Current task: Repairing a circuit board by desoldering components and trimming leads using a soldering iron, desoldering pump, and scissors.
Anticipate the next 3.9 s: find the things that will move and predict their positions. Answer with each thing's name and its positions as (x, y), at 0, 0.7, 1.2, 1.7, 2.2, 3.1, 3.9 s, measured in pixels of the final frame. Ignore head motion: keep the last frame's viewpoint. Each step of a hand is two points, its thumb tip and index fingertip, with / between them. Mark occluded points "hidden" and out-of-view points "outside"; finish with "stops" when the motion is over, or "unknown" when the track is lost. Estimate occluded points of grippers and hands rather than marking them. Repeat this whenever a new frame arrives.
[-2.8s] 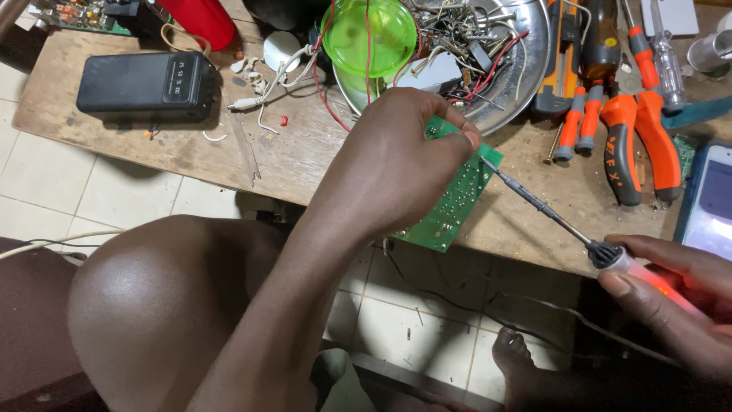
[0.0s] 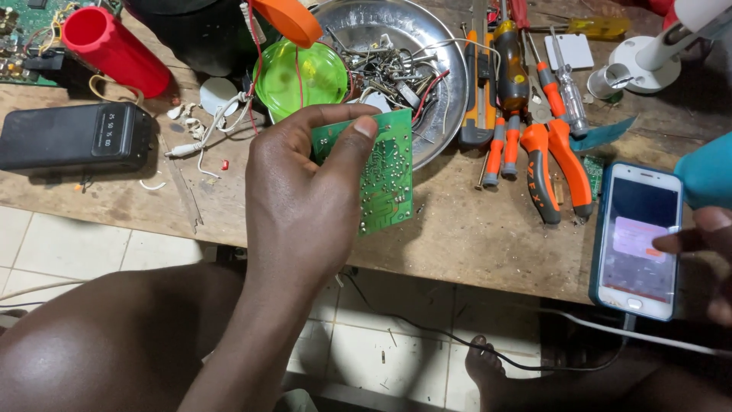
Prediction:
green circuit board: (375, 172) (382, 176) (388, 179) (387, 167) (389, 150) (393, 139) (395, 178)
soldering iron with glowing red handle: hidden (546, 225) (535, 225) (529, 225) (521, 234) (523, 247) (540, 243)
left hand: (367, 120)/(380, 120) (369, 126)/(385, 124) (375, 125)/(395, 123) (374, 136)/(390, 124) (377, 138)/(392, 123) (393, 139)/(405, 127) (382, 122)/(396, 117)
right hand: (694, 211)/(661, 238) (541, 249)/(543, 237) (525, 246)/(533, 235) (517, 247)/(531, 225) (510, 255)/(517, 242) (517, 260)/(536, 326) (546, 259)/(518, 279)

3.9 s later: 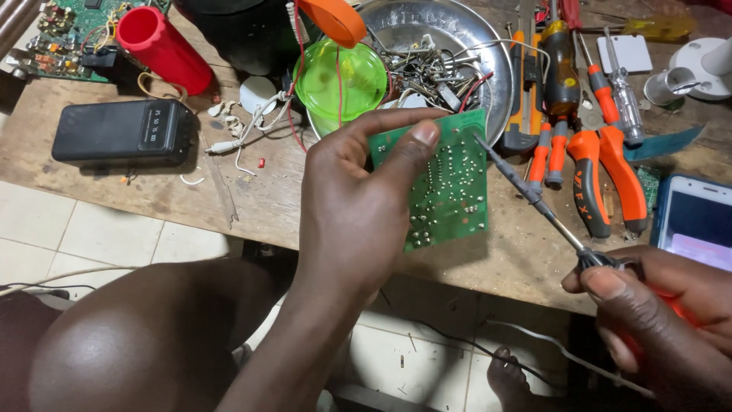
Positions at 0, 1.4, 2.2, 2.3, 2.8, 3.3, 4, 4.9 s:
green circuit board: (440, 183) (445, 183) (447, 179) (449, 179) (450, 176) (450, 172) (454, 181) (445, 178)
left hand: (431, 124)/(444, 119) (437, 131)/(454, 121) (444, 134)/(458, 120) (444, 137)/(459, 122) (446, 139)/(459, 125) (443, 144)/(461, 131) (447, 136)/(465, 121) (438, 133)/(451, 121)
right hand: (597, 275)/(563, 294) (591, 279)/(558, 303) (594, 281)/(558, 310) (595, 282)/(558, 311) (585, 283)/(567, 309) (582, 275)/(594, 288) (587, 286)/(565, 316) (572, 277)/(585, 320)

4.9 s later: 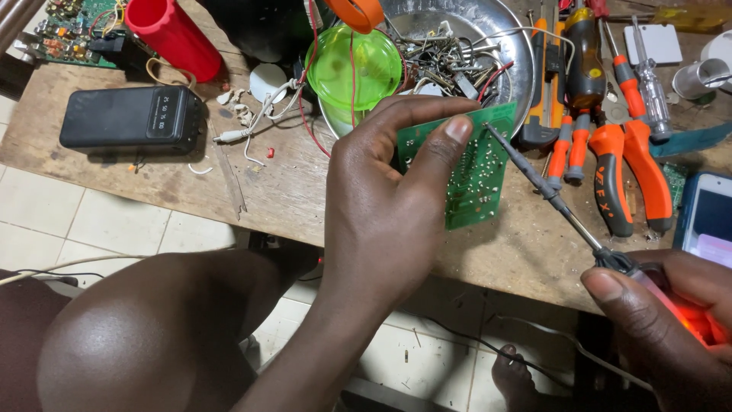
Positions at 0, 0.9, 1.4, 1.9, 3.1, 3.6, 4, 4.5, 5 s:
green circuit board: (467, 169) (480, 133) (477, 174) (474, 173) (475, 170) (474, 169) (476, 168) (471, 177) (472, 179)
soldering iron with glowing red handle: (606, 256) (618, 266) (623, 267) (623, 266) (622, 261) (623, 263) (620, 265) (640, 262) (628, 260)
left hand: (461, 122)/(475, 110) (484, 133)/(501, 121) (475, 128)/(492, 117) (473, 128)/(490, 116) (470, 133)/(488, 118) (470, 133)/(487, 121) (470, 136)/(489, 121) (463, 130)/(481, 115) (463, 129)/(484, 116)
right hand: (593, 277)/(605, 321) (611, 283)/(594, 301) (622, 286)/(594, 309) (616, 284)/(598, 302) (609, 280)/(611, 290) (610, 281)/(615, 289) (607, 281)/(609, 294) (633, 280)/(623, 287) (622, 279)/(605, 294)

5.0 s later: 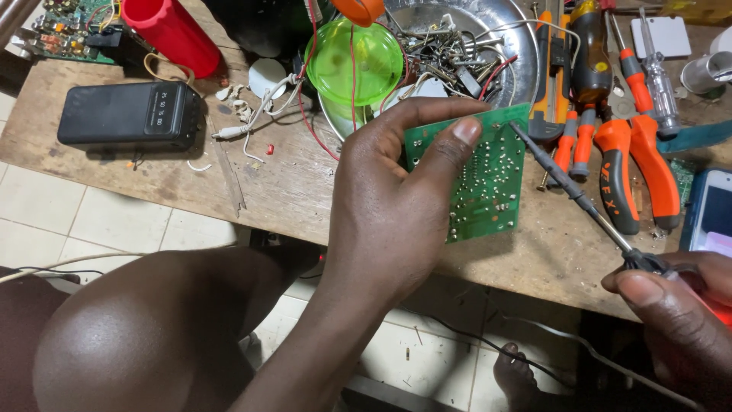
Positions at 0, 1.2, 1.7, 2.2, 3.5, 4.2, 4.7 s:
right hand: (628, 278)/(610, 292) (622, 281)/(608, 290) (624, 281)/(609, 290) (620, 284)/(612, 289) (606, 281)/(616, 290) stops

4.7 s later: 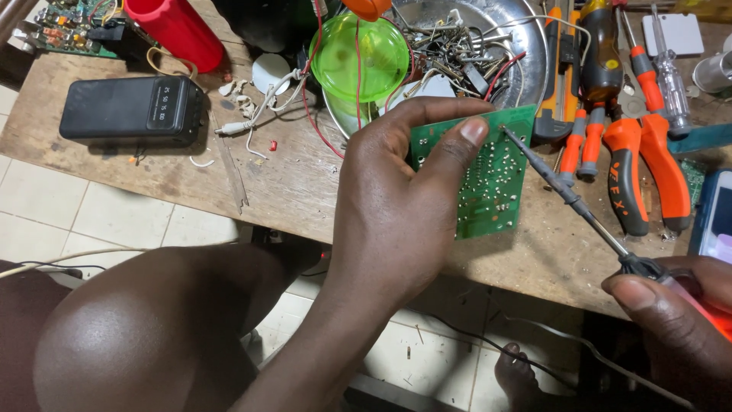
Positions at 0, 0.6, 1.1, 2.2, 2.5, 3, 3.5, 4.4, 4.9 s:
right hand: (617, 282)/(617, 295) (624, 285)/(617, 285) (626, 284)/(622, 285) (625, 281)/(636, 277) (625, 282)/(636, 271) (622, 282)/(631, 284) (621, 282)/(630, 275) (619, 282)/(632, 277) (618, 286)/(631, 281)

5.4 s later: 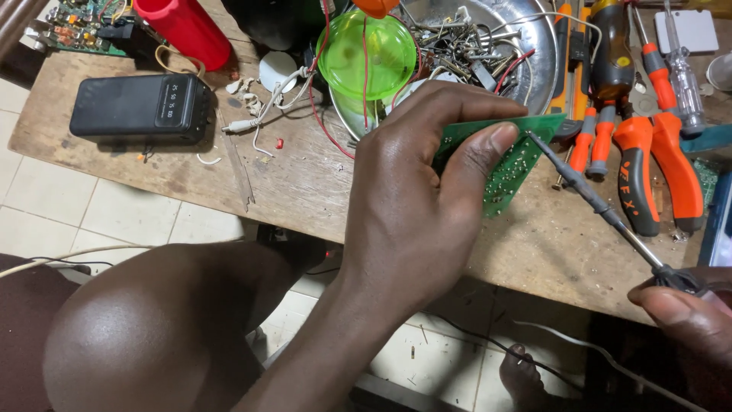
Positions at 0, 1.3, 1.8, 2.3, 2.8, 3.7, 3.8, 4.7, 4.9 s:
green circuit board: (503, 164) (519, 164) (524, 165) (517, 166) (496, 173) (496, 172) (498, 170) (491, 177) (490, 179)
soldering iron with glowing red handle: (665, 274) hidden hidden (692, 280) (666, 263) stops
left hand: (502, 128)/(519, 117) (525, 144)/(539, 132) (529, 146)/(543, 135) (521, 140)/(535, 128) (496, 122)/(511, 113) (498, 122)/(512, 114) (497, 128)/(513, 116) (493, 129)/(507, 120) (495, 127)/(506, 121)

